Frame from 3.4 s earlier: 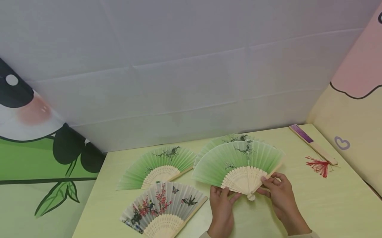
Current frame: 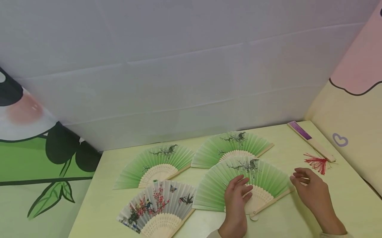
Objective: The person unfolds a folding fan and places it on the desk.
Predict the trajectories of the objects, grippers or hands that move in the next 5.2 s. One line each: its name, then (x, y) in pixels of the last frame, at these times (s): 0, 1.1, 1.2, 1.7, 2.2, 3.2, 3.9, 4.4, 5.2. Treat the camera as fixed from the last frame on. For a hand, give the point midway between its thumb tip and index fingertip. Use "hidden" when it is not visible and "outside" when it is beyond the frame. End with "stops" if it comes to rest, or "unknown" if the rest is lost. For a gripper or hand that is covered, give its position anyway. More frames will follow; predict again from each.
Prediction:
purple folding fan with red tassel: (311, 141) (311, 141) (311, 141) (311, 141) (311, 142) (306, 144) (296, 145) (281, 155) (272, 170)
left hand: (239, 180) (255, 166) (256, 165) (263, 159) (267, 156) (267, 155) (263, 156) (263, 158) (264, 169)
right hand: (286, 172) (295, 152) (296, 151) (301, 145) (306, 142) (303, 147) (294, 147) (279, 157) (270, 167)

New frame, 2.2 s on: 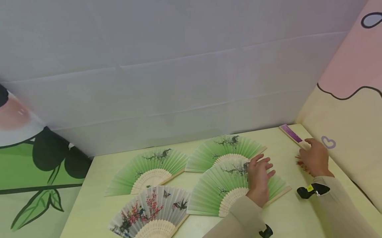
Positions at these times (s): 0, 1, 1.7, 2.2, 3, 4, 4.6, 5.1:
purple folding fan with red tassel: (302, 144) (297, 146) (288, 148) (273, 157) (265, 172) (268, 154) (277, 152) (289, 150)
left hand: (260, 158) (260, 158) (256, 159) (256, 160) (258, 172) (246, 167) (249, 167) (260, 166)
right hand: (297, 145) (294, 149) (285, 149) (271, 159) (263, 170) (285, 162) (294, 163) (306, 164)

